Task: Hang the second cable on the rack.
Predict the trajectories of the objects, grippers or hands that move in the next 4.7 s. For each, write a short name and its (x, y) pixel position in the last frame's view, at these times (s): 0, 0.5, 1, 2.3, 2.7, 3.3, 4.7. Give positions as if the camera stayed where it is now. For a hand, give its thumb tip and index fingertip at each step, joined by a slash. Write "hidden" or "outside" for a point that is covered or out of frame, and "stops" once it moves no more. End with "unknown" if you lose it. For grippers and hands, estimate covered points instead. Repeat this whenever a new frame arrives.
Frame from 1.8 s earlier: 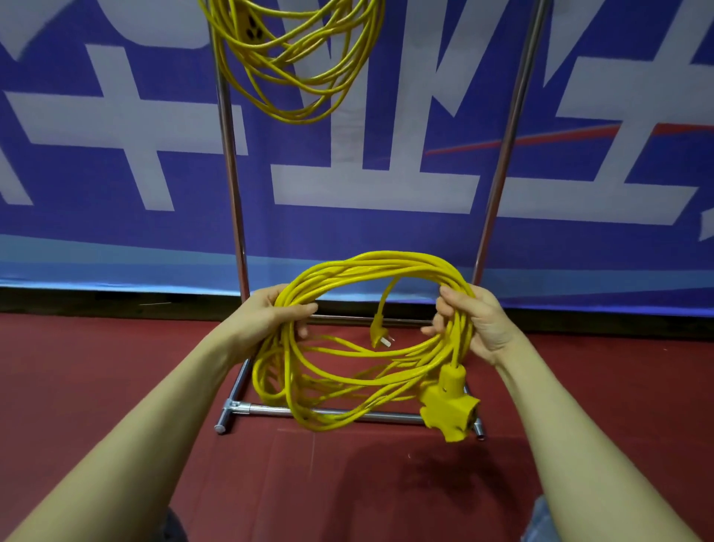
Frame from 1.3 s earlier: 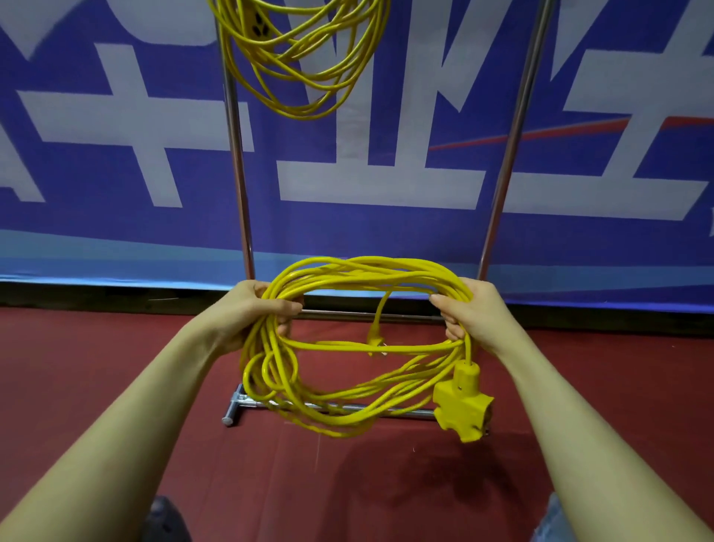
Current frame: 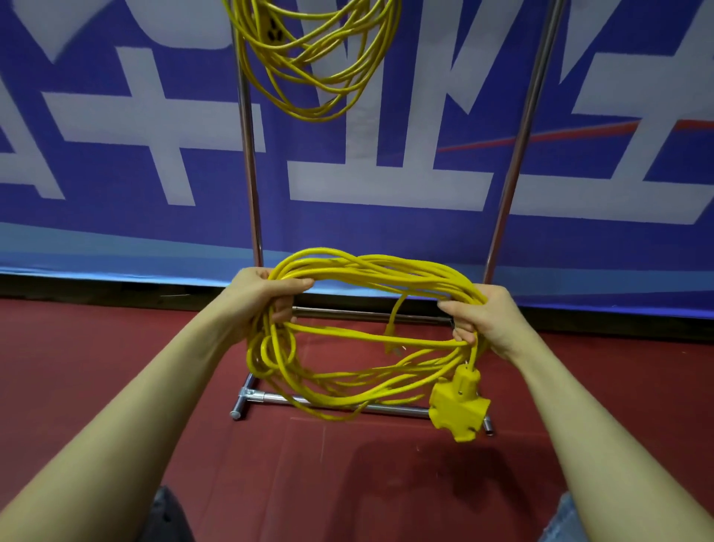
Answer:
coiled yellow extension cord: (366, 332) (384, 282) (378, 247) outside outside outside outside
left hand: (320, 285)/(291, 291) (351, 210)/(328, 220) (340, 218)/(330, 220) outside outside outside outside
right hand: (438, 306)/(452, 310) (461, 287)/(466, 282) (439, 194)/(455, 197) outside outside outside outside

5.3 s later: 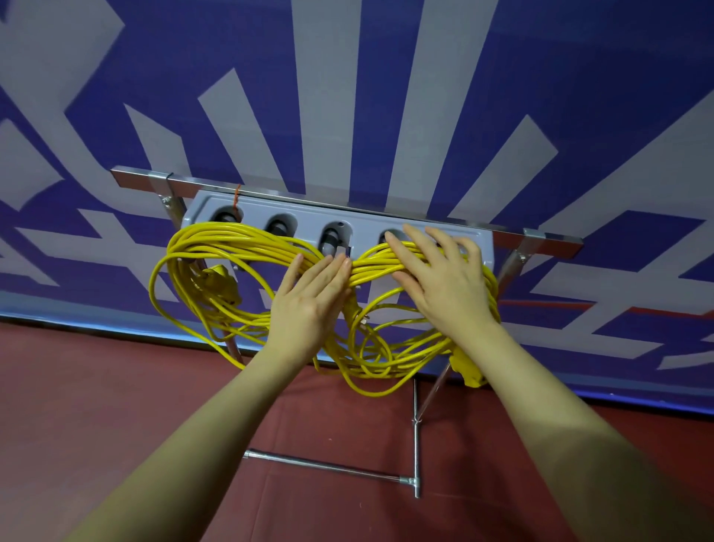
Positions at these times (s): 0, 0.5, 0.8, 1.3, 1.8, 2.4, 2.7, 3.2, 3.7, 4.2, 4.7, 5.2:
left hand: (345, 283)/(347, 259) (346, 279)/(345, 256) (345, 286)/(344, 256) (345, 282)/(344, 252) (342, 284)/(347, 267) (339, 298)/(348, 265) (344, 340)/(357, 310) (342, 329)/(356, 300) (336, 322)/(355, 297) (324, 321)/(349, 297) (326, 307)/(347, 278) (331, 304)/(344, 273)
right hand: (396, 265)/(394, 231) (384, 295)/(384, 295) (374, 287)/(376, 283) (365, 271)/(372, 269) (363, 281)/(363, 279) (388, 298)/(364, 273) (414, 334)/(401, 309) (401, 363)/(406, 339) (406, 365)/(417, 350) (391, 309)/(389, 286) (373, 274)/(377, 269) (382, 295)/(368, 271)

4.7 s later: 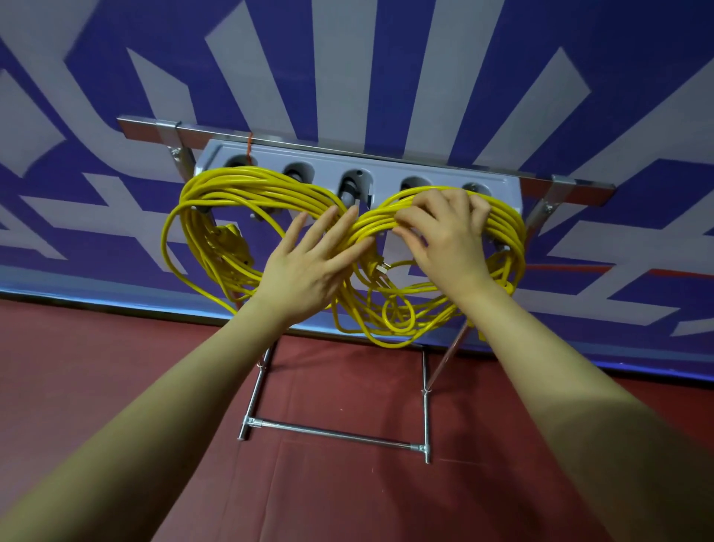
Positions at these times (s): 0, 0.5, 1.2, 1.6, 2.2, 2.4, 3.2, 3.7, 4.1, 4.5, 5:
left hand: (348, 258)/(370, 227) (351, 256)/(366, 222) (364, 280)/(373, 240) (364, 280)/(380, 253) (383, 289)/(383, 266) (386, 292)/(378, 269) (379, 293)/(373, 282) (380, 324)/(356, 325) (376, 308)/(375, 299) (376, 309)/(374, 302) (380, 301)/(380, 284)
right hand: (397, 221)/(401, 215) (405, 244)/(391, 219) (444, 293)/(423, 272) (424, 310)/(416, 286) (416, 317)/(423, 292) (432, 329)/(430, 318) (428, 348)/(414, 332) (422, 342)/(408, 326) (413, 330)/(425, 320) (411, 302)/(421, 271) (418, 314)/(438, 298)

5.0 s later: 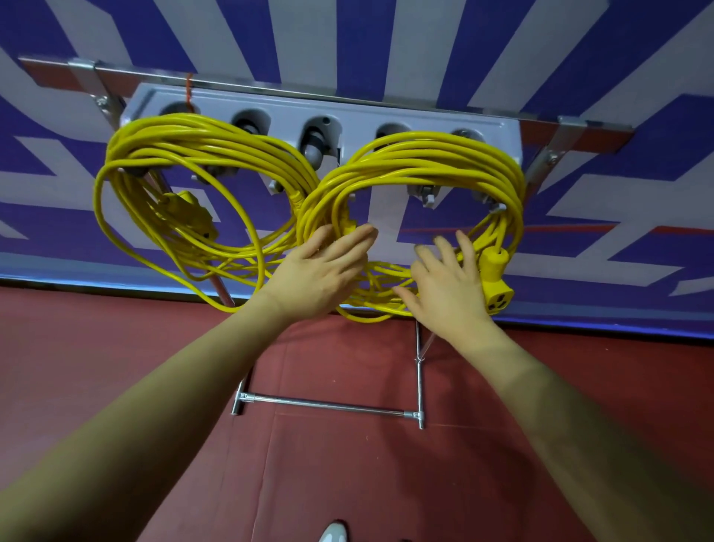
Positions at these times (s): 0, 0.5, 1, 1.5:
left hand: (358, 273)/(358, 253) (343, 265)/(361, 243) (353, 249)/(358, 247) (342, 253)/(358, 239)
right hand: (403, 285)/(425, 267) (381, 278)/(390, 248) (390, 293)/(402, 294) (401, 307)/(415, 295)

